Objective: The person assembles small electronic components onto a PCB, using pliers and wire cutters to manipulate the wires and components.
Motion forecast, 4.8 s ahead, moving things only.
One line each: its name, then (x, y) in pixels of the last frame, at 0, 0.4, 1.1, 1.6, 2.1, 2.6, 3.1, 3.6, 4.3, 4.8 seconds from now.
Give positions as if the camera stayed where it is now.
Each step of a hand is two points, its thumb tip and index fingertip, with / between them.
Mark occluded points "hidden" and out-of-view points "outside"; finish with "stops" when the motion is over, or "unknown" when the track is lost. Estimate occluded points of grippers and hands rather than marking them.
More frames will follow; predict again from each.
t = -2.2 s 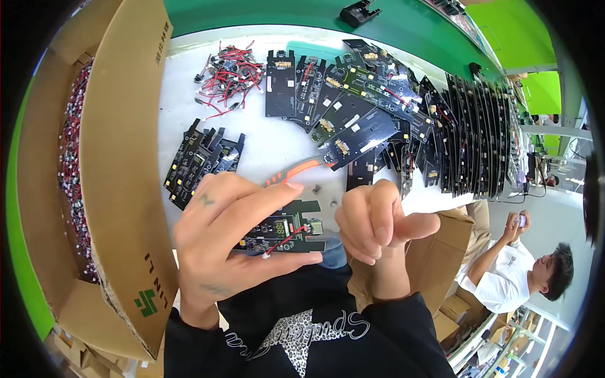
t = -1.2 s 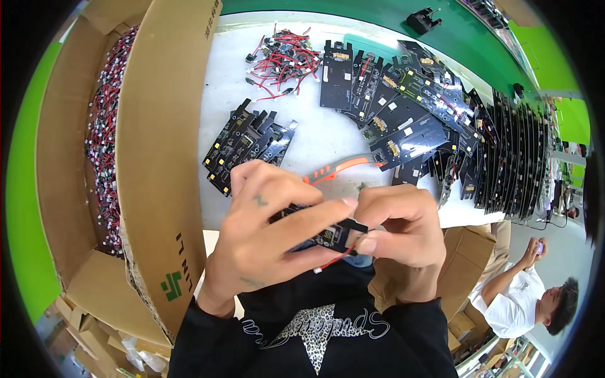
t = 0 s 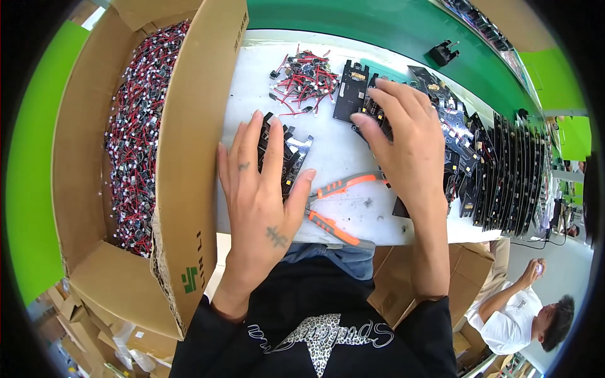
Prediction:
black circuit board: (351, 91) (362, 80) (352, 177) (352, 211) (343, 215) (334, 219) (287, 161) (251, 150) stops
black circuit board: (373, 107) (373, 107) (373, 107) (373, 107) (373, 107) (373, 107) (373, 107) (373, 107) (378, 146) (382, 201)
small component with red and black wires: hidden hidden (344, 173) (362, 217) (351, 224) (336, 227) (354, 109) hidden hidden hidden
small component with red and black wires: (377, 89) (377, 89) (377, 89) (377, 89) (377, 89) (377, 89) hidden hidden hidden (384, 205)
left hand: (297, 172)/(277, 125) (288, 153)/(276, 110) (375, 215)/(331, 129) (324, 221)/(365, 195) (311, 224)/(355, 208) (312, 228)/(348, 197) (283, 184)/(278, 134) (287, 166)/(290, 127) (371, 171)/(360, 124) (341, 214)/(367, 190)
right hand: (366, 120)/(376, 97) (367, 109)/(373, 90) (350, 222)/(362, 216) (370, 231)/(374, 204) (359, 228)/(366, 222) (357, 225)/(354, 219) (370, 126)/(369, 118) (376, 144)/(384, 105) (389, 173)/(393, 153) (408, 209)/(424, 185)

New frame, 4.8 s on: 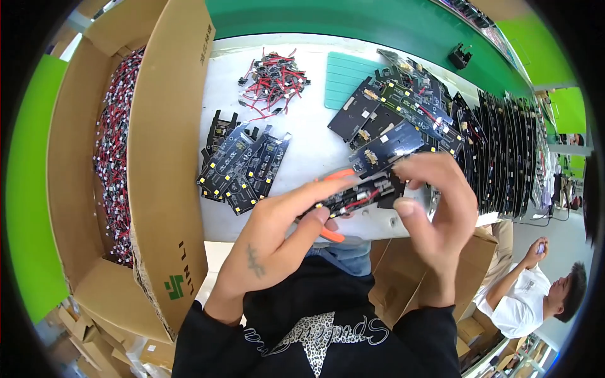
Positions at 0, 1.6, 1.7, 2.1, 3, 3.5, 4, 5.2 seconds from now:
black circuit board: (359, 196) (302, 219) (293, 209) (268, 157) (271, 165) stops
black circuit board: (355, 110) (355, 110) (355, 110) (355, 110) (374, 136) (307, 148) (311, 182) (312, 220)
small component with red and black wires: (364, 198) (335, 229) (341, 218) hidden hidden hidden hidden hidden
small component with red and black wires: hidden hidden hidden hidden hidden hidden (368, 185) (368, 213)
left hand: (320, 212)/(344, 185) (299, 233)/(308, 202) (293, 224)/(295, 189) (256, 164)/(252, 124) (299, 212)/(277, 166) (258, 156)/(260, 148) (309, 207)/(304, 154) (307, 231)/(327, 199)
right hand: (388, 201)/(402, 173) (346, 228)/(343, 221) (354, 216)/(350, 210) (318, 82)/(318, 68) (365, 141)/(360, 124) (348, 176)/(353, 125) (346, 199)/(352, 186) (338, 230)/(339, 216)

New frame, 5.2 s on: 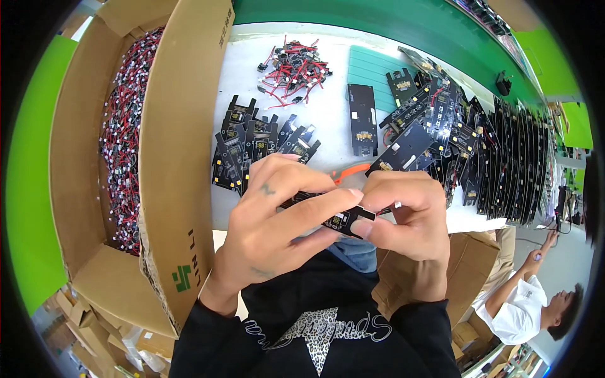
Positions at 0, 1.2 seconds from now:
black circuit board: (329, 214) (297, 158)
left hand: (323, 225)/(348, 194) (310, 168)/(300, 122)
right hand: (356, 225)/(357, 211) (361, 119)/(381, 107)

